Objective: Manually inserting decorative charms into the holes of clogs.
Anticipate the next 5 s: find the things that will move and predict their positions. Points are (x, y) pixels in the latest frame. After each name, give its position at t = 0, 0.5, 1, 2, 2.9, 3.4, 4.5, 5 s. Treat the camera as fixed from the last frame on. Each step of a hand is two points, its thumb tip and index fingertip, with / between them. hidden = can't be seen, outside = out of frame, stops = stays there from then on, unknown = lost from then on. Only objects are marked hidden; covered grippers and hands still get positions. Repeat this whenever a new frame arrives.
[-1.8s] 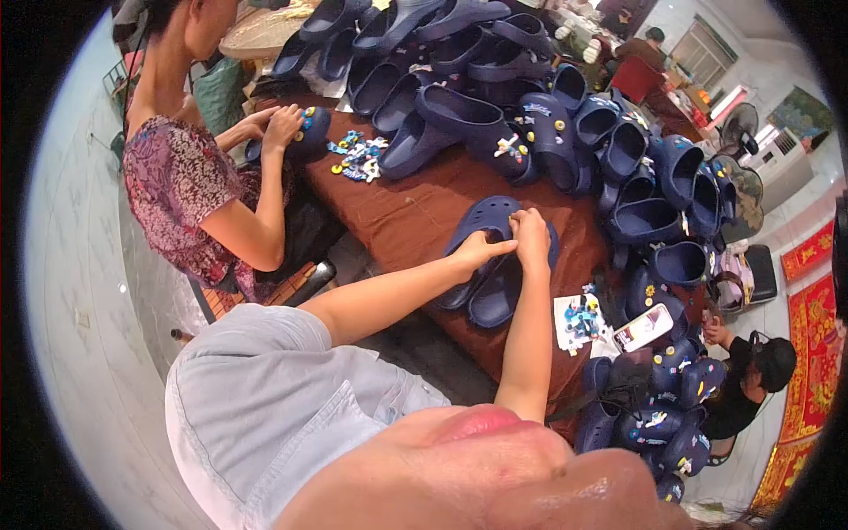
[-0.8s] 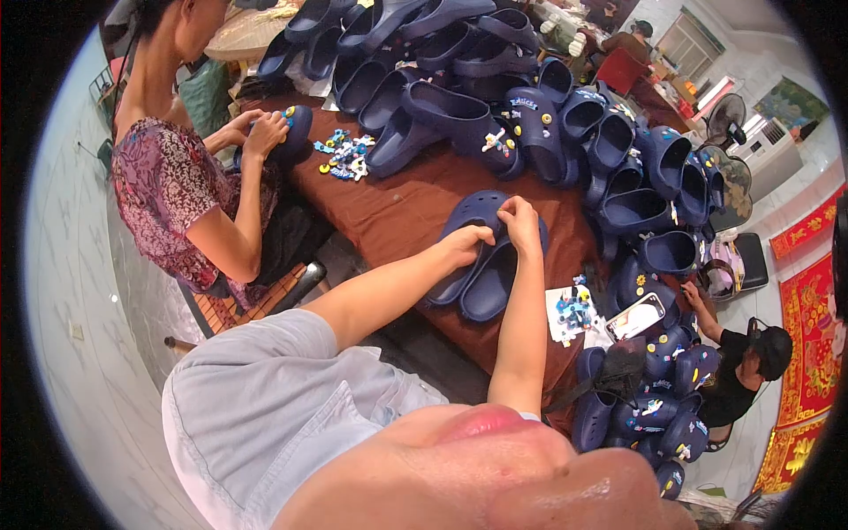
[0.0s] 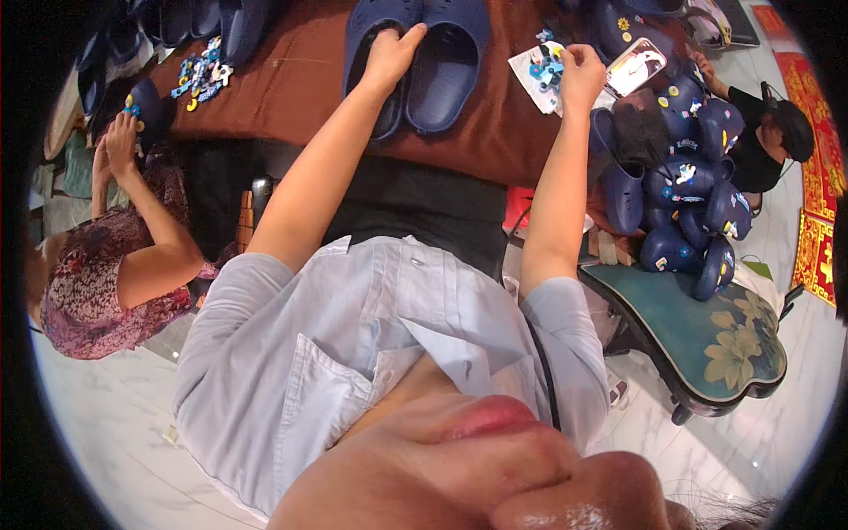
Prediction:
blue lettering charm: hidden hidden (540, 67) (556, 39) outside outside stops
left hand: (423, 25)/(408, 42) (421, 23)/(402, 48) (402, 68)/(389, 44) (392, 70)/(395, 45) (427, 72)/(436, 49) stops
right hand: (563, 52)/(568, 52) (561, 84)/(552, 68) (554, 84)/(557, 77) (552, 50)/(560, 49) outside (464, 1)/outside outside/(488, 4) outside

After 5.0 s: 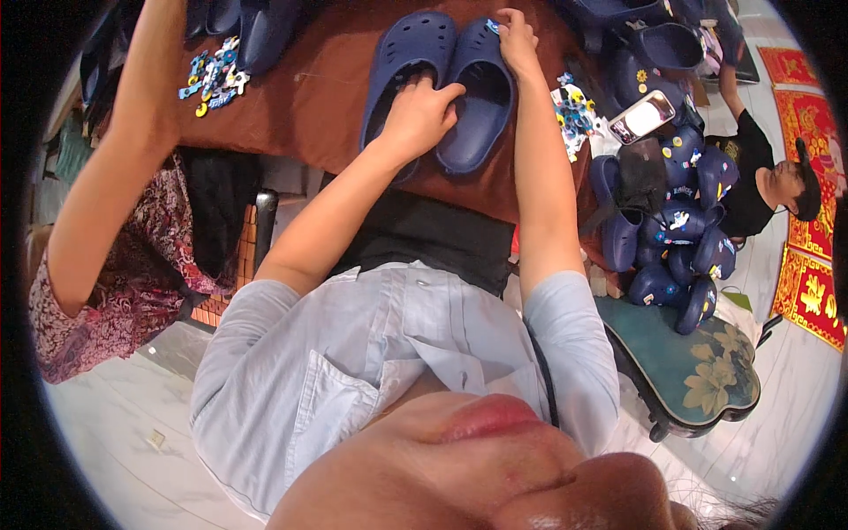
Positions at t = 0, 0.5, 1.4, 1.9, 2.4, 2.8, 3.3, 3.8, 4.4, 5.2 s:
blue lettering charm: (493, 26) (507, 34) (494, 31) (502, 33) (497, 31) (507, 38) (516, 51) stops
right hand: (495, 28)/(500, 13) (506, 30)/(508, 25) (485, 27)/(494, 23) (492, 25)/(498, 19) (487, 25)/(493, 19) (502, 28)/(507, 24) (570, 76)/(571, 65) (586, 86)/(587, 78) (570, 102)/(573, 92) (589, 126)/(592, 114)

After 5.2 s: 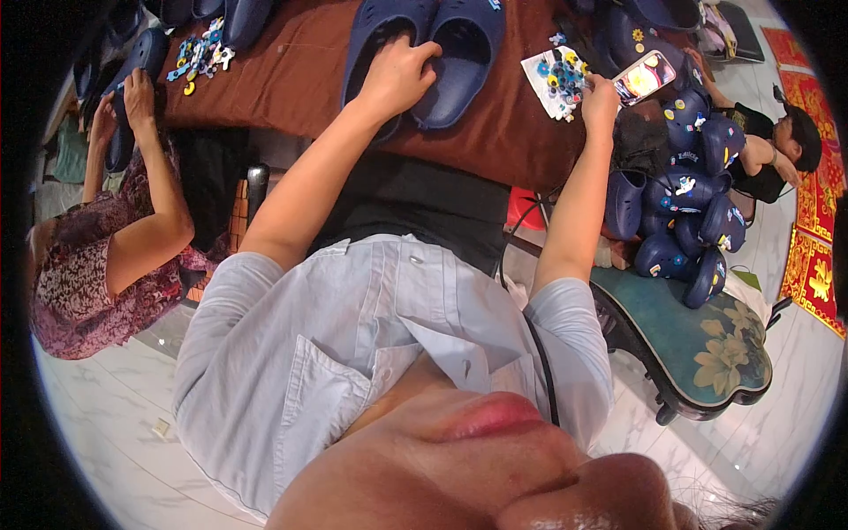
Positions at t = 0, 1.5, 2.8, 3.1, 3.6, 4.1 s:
small multicolored charm: hidden (532, 42) (496, 30) stops
right hand: (586, 89)/(589, 77) (534, 44)/(536, 42) (494, 31)/(507, 30) (492, 31)/(507, 28) (498, 30)/(504, 29) (491, 37)/(506, 32)

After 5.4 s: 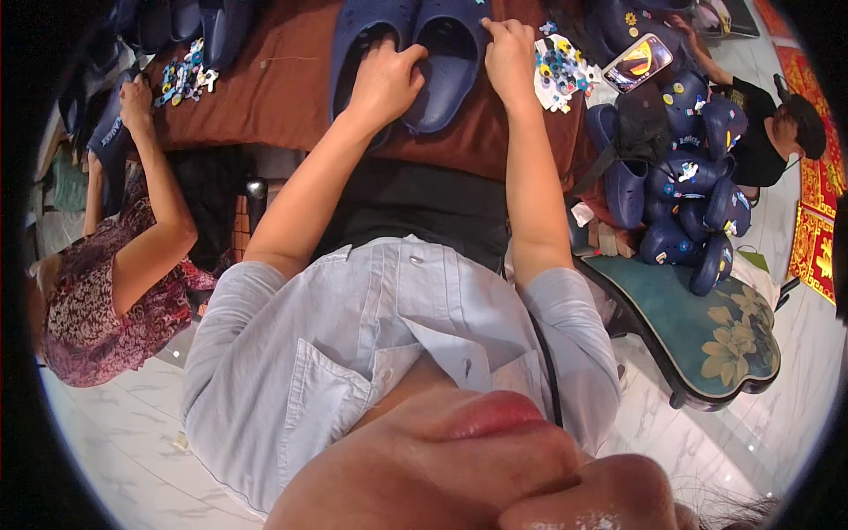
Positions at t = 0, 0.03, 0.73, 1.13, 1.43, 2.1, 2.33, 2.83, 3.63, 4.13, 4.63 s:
white astronaut charm: hidden hidden hidden hidden hidden hidden (557, 94) (564, 98) (531, 95) (496, 35) (483, 31)
right hand: (492, 37)/(483, 22) (491, 38)/(483, 23) (599, 31)/(613, 31) (567, 41)/(574, 36) (547, 73)/(556, 66) (550, 91)/(557, 85) (550, 100)/(558, 93) (563, 104)/(568, 97) (536, 102)/(544, 91) (500, 47)/(507, 39) (487, 47)/(491, 34)

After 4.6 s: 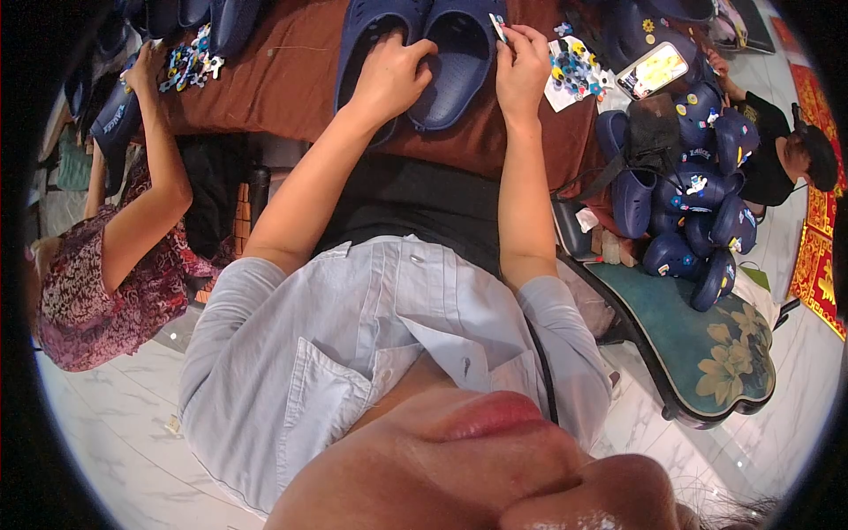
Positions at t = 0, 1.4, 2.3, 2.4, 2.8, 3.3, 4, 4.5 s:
small blue charm: hidden hidden hidden hidden (554, 54) outside outside hidden
right hand: (501, 45)/(505, 32) (499, 33)/(505, 30) (591, 71)/(594, 65) (579, 73)/(584, 65) (553, 61)/(559, 53) outside outside outside

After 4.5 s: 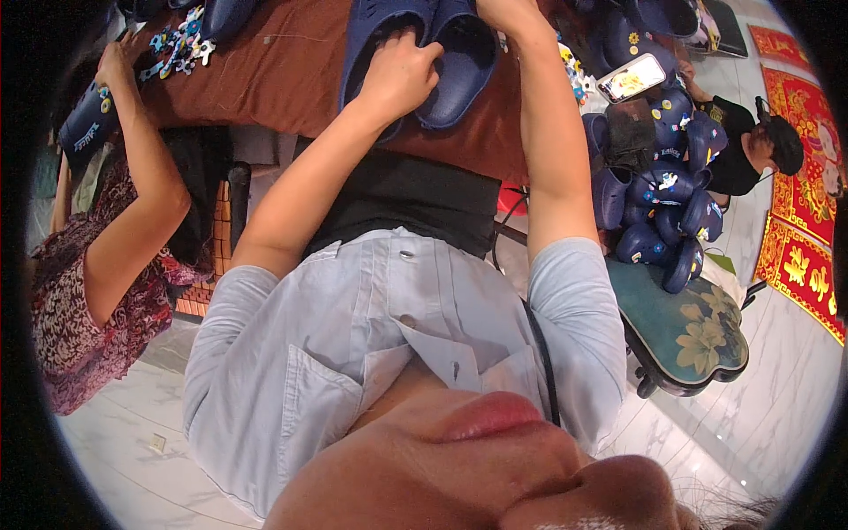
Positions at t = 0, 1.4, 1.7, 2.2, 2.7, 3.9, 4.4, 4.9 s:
small pale charm: hidden hidden hidden hidden (537, 52) outside hidden hidden
right hand: outside outside outside (532, 49)/(534, 37) (540, 58)/(540, 52) outside outside (455, 30)/outside

